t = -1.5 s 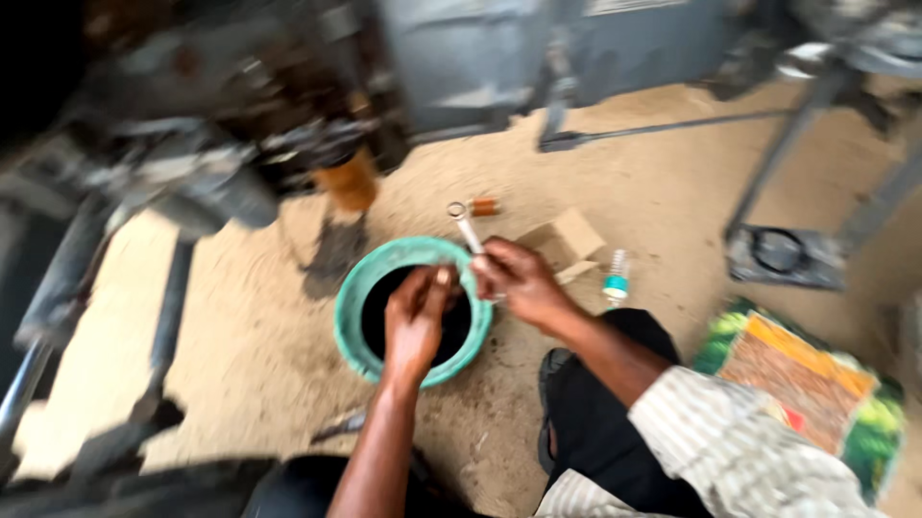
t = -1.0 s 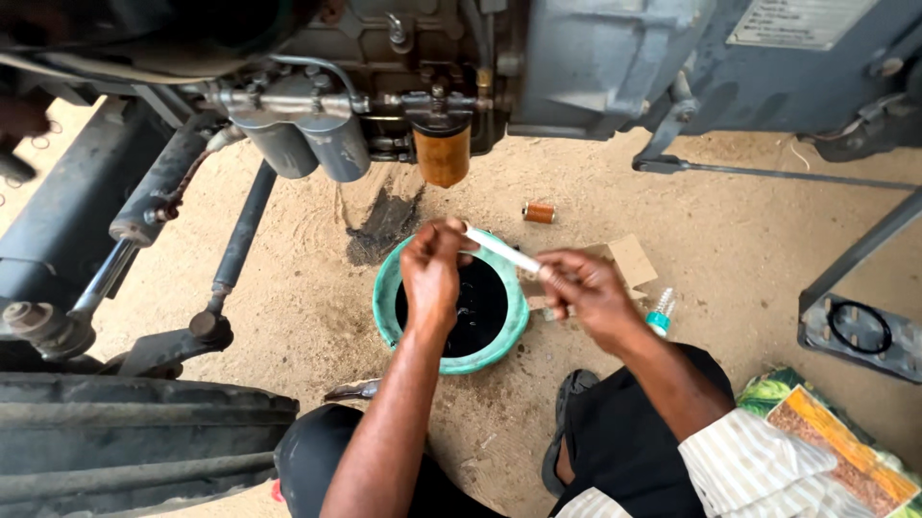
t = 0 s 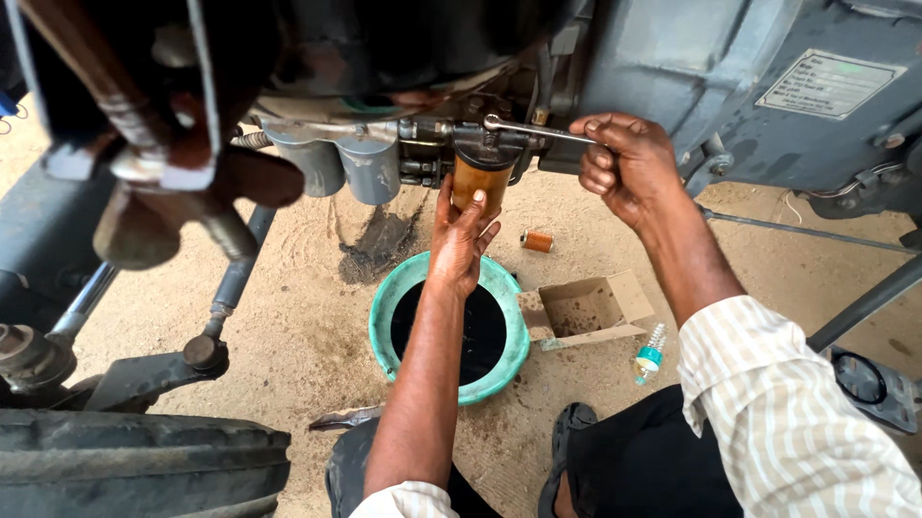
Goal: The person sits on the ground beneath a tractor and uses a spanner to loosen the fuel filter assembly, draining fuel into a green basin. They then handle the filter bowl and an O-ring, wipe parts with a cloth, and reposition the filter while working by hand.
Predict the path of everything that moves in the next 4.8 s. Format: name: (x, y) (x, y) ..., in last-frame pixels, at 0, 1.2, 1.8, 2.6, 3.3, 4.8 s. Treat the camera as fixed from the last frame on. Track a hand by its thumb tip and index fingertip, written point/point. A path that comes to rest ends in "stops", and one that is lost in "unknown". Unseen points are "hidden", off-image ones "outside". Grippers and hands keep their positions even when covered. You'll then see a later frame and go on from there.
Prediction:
silver ring spanner: (552, 134) (520, 145) (551, 135) (553, 137) hidden (552, 153)
right hand: (590, 123)/(576, 131) (529, 146)/(535, 142) (614, 117)/(597, 139) (597, 135)/(612, 109) (426, 178)/(415, 170) (579, 150)/(585, 132)

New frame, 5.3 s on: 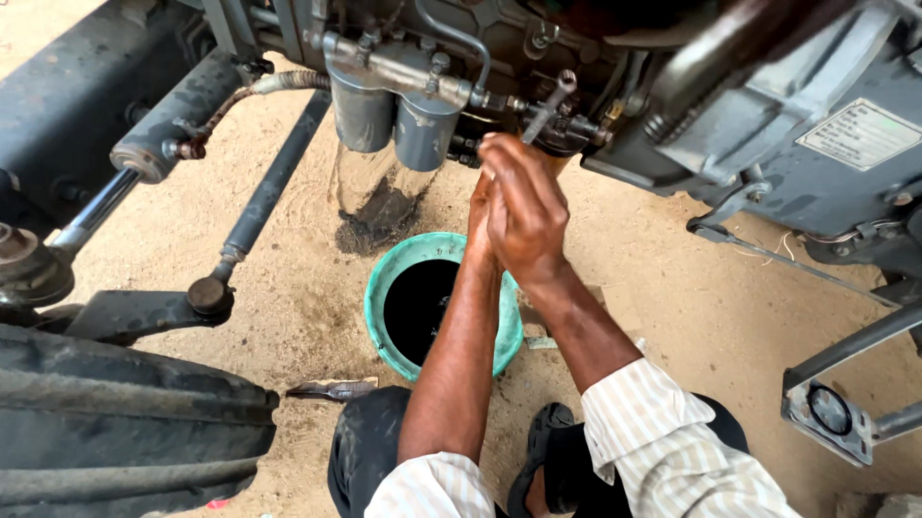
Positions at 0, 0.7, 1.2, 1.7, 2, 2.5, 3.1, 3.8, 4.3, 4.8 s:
silver ring spanner: (539, 121) (668, 189) (647, 124) (618, 124) (618, 129) (600, 144) (633, 124) (615, 138) (559, 152) (617, 126)
left hand: (502, 164)/(516, 155) (494, 173)/(509, 176) (494, 172)/(510, 178) (494, 172)/(508, 183) (494, 173)/(510, 181) (494, 171)/(511, 178) (493, 174)/(501, 176) (499, 171)/(506, 170) stops
right hand: (493, 165)/(485, 147) (714, 198)/(717, 192) (704, 130)/(706, 121) (697, 116)/(678, 106) (691, 126)/(682, 109) (599, 147)/(624, 129) (685, 112)/(694, 98) (656, 147)/(664, 136) (566, 184)/(562, 176) (672, 117)/(676, 107)

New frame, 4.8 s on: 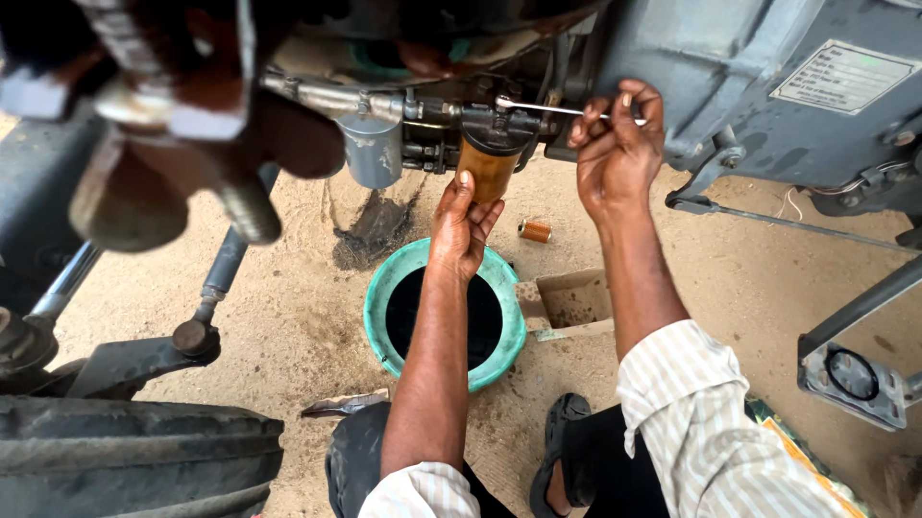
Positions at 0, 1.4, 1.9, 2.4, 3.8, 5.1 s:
silver ring spanner: (569, 112) (569, 120) (455, 122) (600, 99) (472, 125) (537, 135)
left hand: (464, 174)/(473, 167) (471, 175)/(472, 172) (473, 172)/(482, 157) (470, 176)/(478, 171) (463, 170)/(493, 158) (492, 91)/(479, 100)
right hand: (623, 94)/(626, 84) (621, 111)/(619, 106) (413, 167)/(400, 145) (658, 85)/(652, 85) (433, 148)/(434, 138) (578, 124)/(581, 117)

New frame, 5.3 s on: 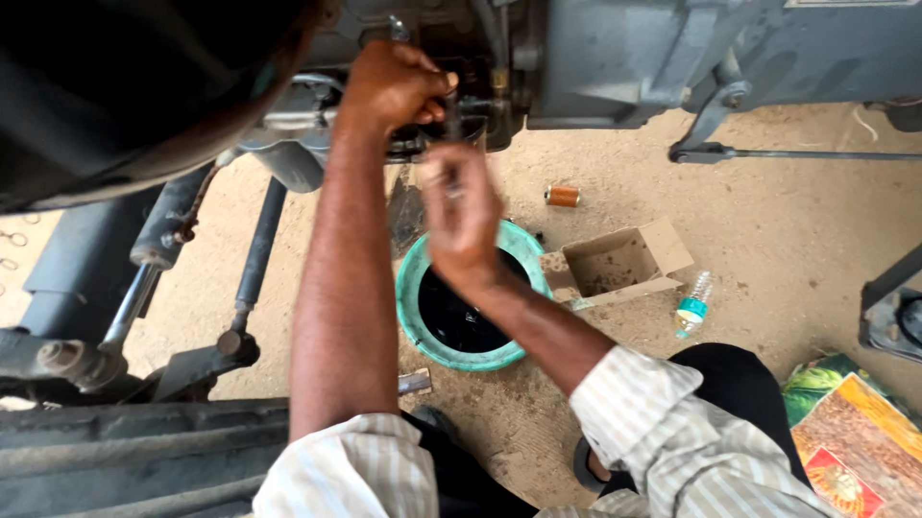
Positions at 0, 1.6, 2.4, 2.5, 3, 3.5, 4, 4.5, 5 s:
silver ring spanner: (452, 132) (446, 139) (448, 136) (468, 130) (442, 134) (431, 145) (491, 126) (455, 132) (489, 119)
left hand: (454, 79)/(445, 84) (446, 83)/(443, 83) (449, 75)/(446, 79) (438, 81)/(440, 79) (442, 78)/(441, 82) (442, 82)/(442, 78) (441, 83)/(440, 81) (442, 81)/(440, 77) (419, 94)/(414, 90)
right hand: (444, 160)/(447, 148) (440, 171)/(429, 178) (443, 185)/(426, 203) (514, 142)/(486, 175) (422, 201)/(418, 209) (392, 205)/(396, 219) (557, 120)/(505, 159) (510, 157)/(472, 180) (557, 109)/(536, 136)

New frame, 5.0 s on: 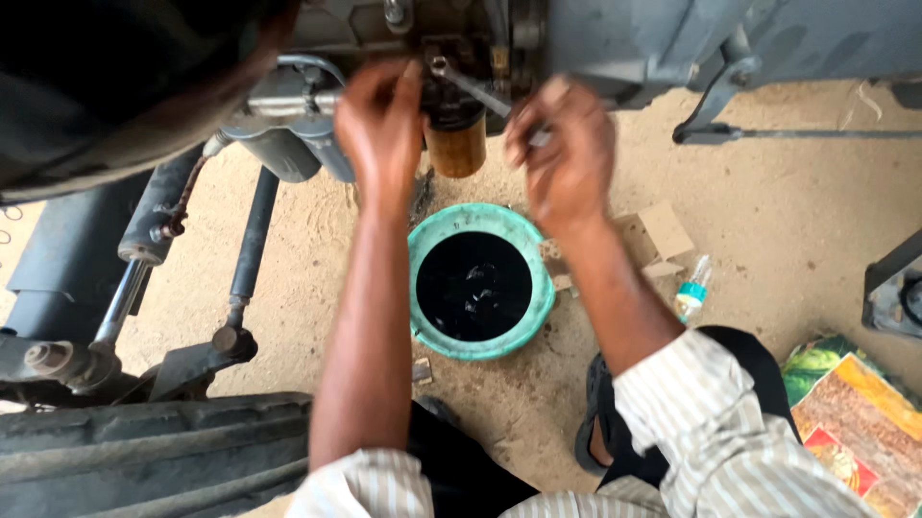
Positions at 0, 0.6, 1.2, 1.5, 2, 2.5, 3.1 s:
silver ring spanner: (490, 101) (555, 78) (530, 82) (527, 74) (531, 72) (552, 49) (554, 71)
left hand: (415, 76)/(409, 72) (481, 175)/(475, 151) (492, 170)/(478, 149) (490, 163)/(476, 148) (490, 156)/(469, 147) (514, 134)/(448, 95) (518, 122)/(431, 87)
right hand: (561, 89)/(539, 118) (605, 63)/(610, 53) (579, 80)/(581, 69) (602, 47)/(584, 41) (553, 93)/(554, 73) (582, 63)/(575, 68) (565, 83)/(557, 61)

